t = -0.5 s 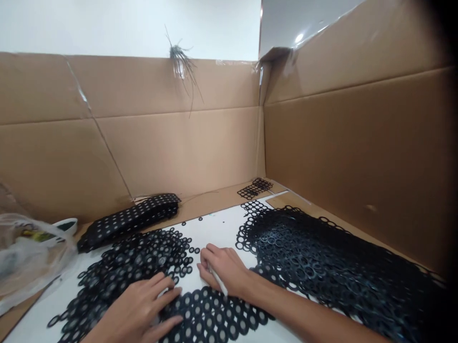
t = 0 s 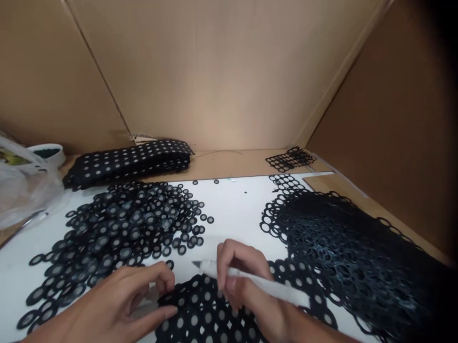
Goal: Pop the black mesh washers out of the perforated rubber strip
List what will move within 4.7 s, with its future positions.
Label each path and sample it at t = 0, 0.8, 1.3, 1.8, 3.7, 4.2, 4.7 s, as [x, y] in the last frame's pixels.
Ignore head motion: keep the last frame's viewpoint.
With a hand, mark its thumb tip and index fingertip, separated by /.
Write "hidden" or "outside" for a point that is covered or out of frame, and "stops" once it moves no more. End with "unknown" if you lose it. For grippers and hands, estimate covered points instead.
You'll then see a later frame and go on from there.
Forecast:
black perforated rubber strip with mesh washers: [233, 313] [235, 303] [237, 302] [234, 301] [209, 293] stops
white-handled craft knife: [252, 283] [227, 303] [210, 307] [242, 295] [254, 287] [230, 293] [258, 285]
left hand: [171, 302]/[166, 292] [173, 281]/[169, 287] [166, 285]/[169, 278] [168, 282]/[171, 278] [153, 257]/[152, 267] unknown
right hand: [216, 273]/[219, 287] [199, 303]/[201, 301] [199, 309]/[194, 303] [220, 295]/[210, 302] [228, 282]/[226, 294] [218, 291]/[201, 291] [234, 281]/[232, 292]

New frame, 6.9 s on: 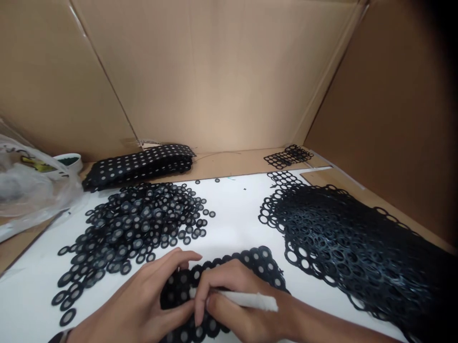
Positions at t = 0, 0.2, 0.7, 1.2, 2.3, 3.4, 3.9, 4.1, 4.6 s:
black perforated rubber strip with mesh washers: [188, 303] [188, 304] [186, 308] [183, 310] [187, 310] [172, 309] [171, 302] [169, 313] [167, 313]
white-handled craft knife: [234, 298] [232, 298] [248, 284] [241, 288] [240, 267] [233, 270] [230, 274] [227, 285] [238, 273]
left hand: [188, 293]/[198, 259] [189, 297]/[196, 267] [194, 284]/[194, 271] [192, 278]/[194, 260] [187, 275]/[194, 257] [176, 274]/[186, 259] [193, 295]/[191, 263] [197, 291]/[190, 271] [194, 275]/[191, 272]
right hand: [207, 299]/[200, 328] [209, 299]/[201, 329] [218, 284]/[208, 297] [215, 293]/[206, 293] [203, 261]/[214, 276] [203, 265]/[203, 266] [197, 268]/[201, 268] [194, 278]/[198, 277] [201, 270]/[205, 271]

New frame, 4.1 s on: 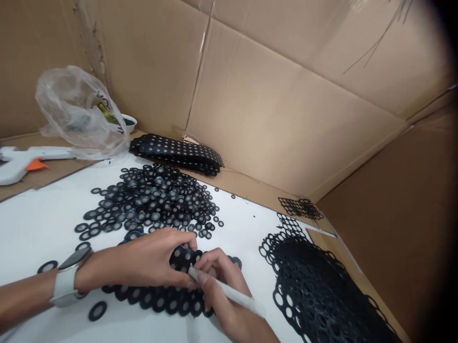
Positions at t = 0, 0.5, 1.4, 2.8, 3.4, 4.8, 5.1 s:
black perforated rubber strip with mesh washers: [161, 289] [161, 287] [161, 288] [160, 276] [168, 271] stops
white-handled craft knife: [225, 290] [236, 285] [224, 293] [226, 283] [229, 276] [248, 279] [246, 280]
left hand: [191, 282]/[190, 262] [196, 266]/[189, 263] [193, 263]/[187, 263] [185, 255]/[180, 246] [193, 269]/[199, 250] [201, 257]/[197, 246] [207, 258]/[199, 254]
right hand: [202, 268]/[197, 271] [208, 265]/[205, 268] [196, 275]/[197, 269] [199, 270]/[199, 265] [203, 267]/[203, 258] [218, 265]/[218, 259] [216, 267]/[218, 259]

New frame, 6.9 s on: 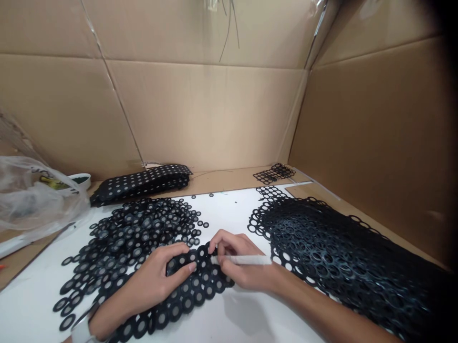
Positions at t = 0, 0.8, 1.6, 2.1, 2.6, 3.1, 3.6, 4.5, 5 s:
black perforated rubber strip with mesh washers: [162, 295] [160, 302] [160, 302] [159, 304] [156, 305] [150, 302] [151, 292] [150, 293] [149, 298]
white-handled craft knife: [240, 260] [235, 269] [249, 252] [244, 258] [238, 265] [233, 269] [229, 258] [229, 261] [228, 264]
left hand: [195, 259]/[188, 266] [199, 263]/[196, 266] [196, 265]/[193, 262] [197, 266]/[194, 262] [192, 278]/[191, 266] [195, 268]/[190, 262] [191, 253]/[188, 248] [192, 253]/[188, 254] [193, 256]/[189, 258]
right hand: [206, 262]/[209, 254] [203, 270]/[204, 258] [212, 250]/[219, 253] [209, 258]/[215, 257] [205, 265]/[207, 257] [204, 269]/[204, 256] [206, 258]/[212, 254] [205, 259]/[212, 257] [205, 261]/[212, 259]

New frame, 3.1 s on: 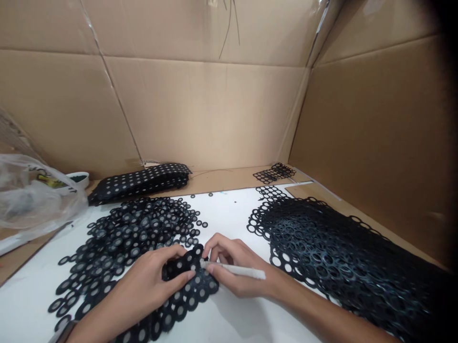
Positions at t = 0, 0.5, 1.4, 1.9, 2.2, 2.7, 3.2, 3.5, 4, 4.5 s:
black perforated rubber strip with mesh washers: [147, 303] [148, 293] [147, 294] [146, 299] [146, 301] [146, 303] [150, 310] [146, 309] [142, 312] [143, 313]
white-handled craft knife: [232, 270] [228, 258] [227, 261] [227, 264] [227, 266] [228, 266] [240, 271] [246, 260] [245, 266] [244, 267]
left hand: [193, 268]/[188, 262] [190, 254]/[187, 248] [190, 253]/[186, 254] [191, 257]/[188, 258] [192, 258]/[190, 261] [192, 261]/[193, 251] [194, 262]/[195, 250] [193, 262]/[194, 252] [197, 268]/[193, 274] [199, 266]/[196, 268]
right hand: [202, 270]/[202, 256] [204, 258]/[210, 255] [203, 260]/[211, 258] [203, 262]/[211, 260] [202, 263]/[209, 261] [199, 265]/[204, 261] [203, 266]/[209, 267] [209, 250]/[215, 256] [205, 261]/[215, 265] [203, 263]/[212, 264]

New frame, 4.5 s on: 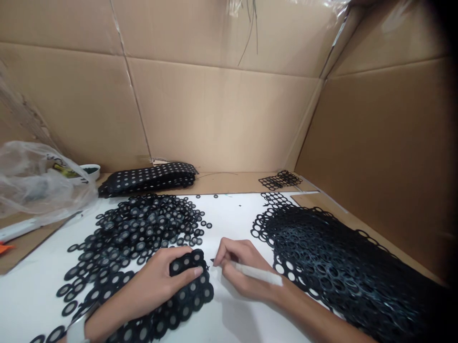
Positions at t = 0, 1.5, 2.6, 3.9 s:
white-handled craft knife: [248, 271] [246, 274] [244, 275] [231, 256]
right hand: [207, 263]/[215, 264] [208, 268]/[211, 262] [207, 269]/[209, 259] [204, 263]/[205, 262]

